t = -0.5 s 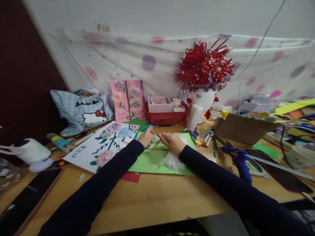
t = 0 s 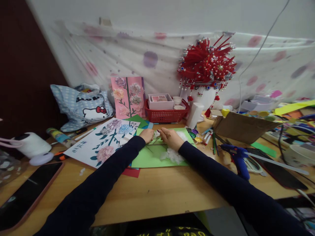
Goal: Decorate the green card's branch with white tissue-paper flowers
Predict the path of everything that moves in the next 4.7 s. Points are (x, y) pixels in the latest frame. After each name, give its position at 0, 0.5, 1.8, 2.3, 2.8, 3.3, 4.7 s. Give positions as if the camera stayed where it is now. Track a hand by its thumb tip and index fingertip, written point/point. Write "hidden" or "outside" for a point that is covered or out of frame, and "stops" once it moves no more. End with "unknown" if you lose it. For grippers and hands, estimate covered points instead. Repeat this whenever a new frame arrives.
pointed wooden stick: (165, 134) (163, 136) (174, 135) (169, 137) (167, 136) stops
left hand: (153, 134)/(155, 136) (154, 134)/(154, 138) (156, 137)/(153, 137) (152, 137)/(153, 131) (156, 147)/(155, 133) stops
right hand: (159, 131)/(162, 137) (158, 132)/(162, 137) (168, 127)/(167, 137) (163, 132)/(165, 139) (161, 132)/(165, 139) stops

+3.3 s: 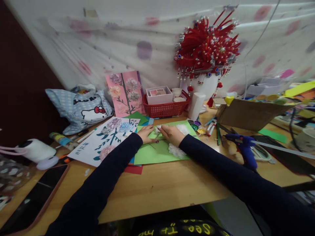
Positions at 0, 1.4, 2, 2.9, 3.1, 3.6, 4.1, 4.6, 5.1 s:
pointed wooden stick: (165, 132) (167, 132) (170, 128) (195, 117) (195, 116) (193, 118) (191, 121) (189, 123) (187, 124)
left hand: (158, 142)/(155, 128) (158, 142)/(155, 128) (158, 142)/(156, 128) (128, 131)/(128, 128) (128, 140)/(128, 136) (132, 149)/(130, 144) (119, 142)/(115, 139) (127, 145)/(130, 142) (128, 144)/(128, 143)
right hand: (160, 130)/(164, 134) (161, 128)/(165, 135) (164, 121)/(165, 130) (189, 105)/(183, 116) (189, 105)/(184, 116) (185, 109)/(182, 119) (182, 112)/(180, 122) (180, 115)/(180, 125) (179, 117)/(179, 126)

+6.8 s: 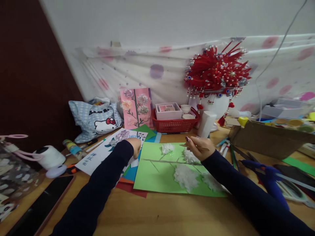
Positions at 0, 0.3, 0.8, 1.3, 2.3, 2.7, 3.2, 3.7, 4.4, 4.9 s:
pointed wooden stick: (195, 147) (194, 148) (188, 137) (192, 145) (189, 150) (188, 152) (188, 153) (190, 153) (196, 152) (197, 153)
white tissue-paper square: (134, 163) (134, 163) (163, 144) (174, 145) (169, 145) (171, 147) (174, 149) (177, 148) (182, 146) (183, 145)
left hand: (135, 157)/(137, 157) (135, 156)/(137, 156) (155, 145)/(154, 143) (173, 145)/(170, 142) (174, 147)/(168, 147) (177, 156)/(170, 152) (178, 161)/(169, 154) (179, 156)/(172, 151) (178, 146)/(180, 144) (178, 145)/(180, 143)
right hand: (187, 139)/(188, 148) (185, 140)/(187, 148) (186, 138)/(180, 141) (178, 145)/(187, 145) unknown

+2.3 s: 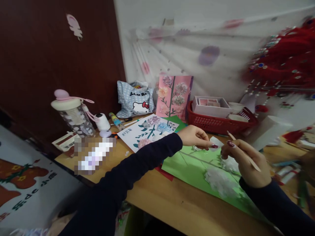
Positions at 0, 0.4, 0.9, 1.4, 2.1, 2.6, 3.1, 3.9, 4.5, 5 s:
pointed wooden stick: (242, 156) (240, 157) (241, 159) (245, 160) (258, 161) (258, 162) (255, 162) (257, 164) (254, 162) (253, 162)
white tissue-paper square: (216, 143) (220, 145) (223, 148) (229, 148) (240, 147) (242, 147) (242, 147) (247, 149) stops
left hand: (218, 147)/(209, 145) (224, 157)/(213, 151) (223, 163)/(211, 152) (226, 158)/(216, 150) (229, 146)/(232, 146) (229, 146)/(231, 145) (226, 144)/(229, 145) (226, 148)/(234, 145) (228, 149)/(236, 147) (227, 145)/(231, 147)

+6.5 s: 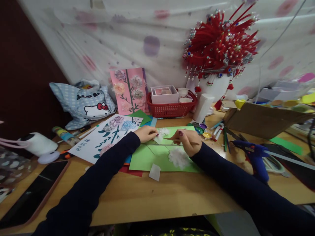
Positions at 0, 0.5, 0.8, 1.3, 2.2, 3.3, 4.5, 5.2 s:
pointed wooden stick: (182, 141) (171, 140) (169, 140) (168, 143) (172, 135) (183, 125) (191, 131) (191, 133)
white tissue-paper square: (155, 172) (155, 172) (155, 172) (155, 172) (155, 172) (169, 137) (172, 128) (173, 129)
left hand: (157, 136)/(156, 139) (157, 138)/(157, 127) (156, 146)/(156, 129) (156, 146)/(156, 130) (156, 145)/(157, 130) (165, 139)/(160, 135) (171, 131)/(167, 127) (171, 133)/(165, 130)
right hand: (179, 132)/(172, 141) (166, 138)/(169, 144) (165, 137)/(169, 144) (162, 137)/(167, 143) (164, 127)/(164, 136) (184, 119)/(175, 123) (175, 133)/(185, 133) (175, 134)/(183, 134)

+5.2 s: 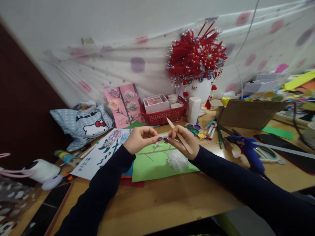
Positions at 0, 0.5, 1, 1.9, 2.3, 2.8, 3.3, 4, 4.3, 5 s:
pointed wooden stick: (180, 136) (180, 143) (182, 143) (183, 138) (180, 139) (181, 135) (175, 138) (171, 140) (169, 140) (174, 135)
white tissue-paper square: (163, 136) (163, 136) (164, 139) (151, 126) (163, 194) stops
white tissue-paper square: hidden hidden hidden (166, 131) (164, 134) (160, 139) (162, 137) (159, 140) stops
left hand: (163, 140)/(157, 138) (168, 142)/(158, 142) (169, 149)/(159, 144) (148, 128)/(148, 126) (159, 141)/(159, 142) (163, 139)/(159, 138) (160, 139)/(160, 140) (157, 155)/(149, 137) stops
right hand: (166, 140)/(174, 139) (168, 138)/(167, 148) (166, 140)/(167, 149) (170, 134)/(167, 139) (170, 137)/(167, 142) (176, 126)/(169, 134) (167, 133)/(169, 141) (164, 136)/(167, 144) (162, 137)/(165, 144) (168, 127)/(169, 136)

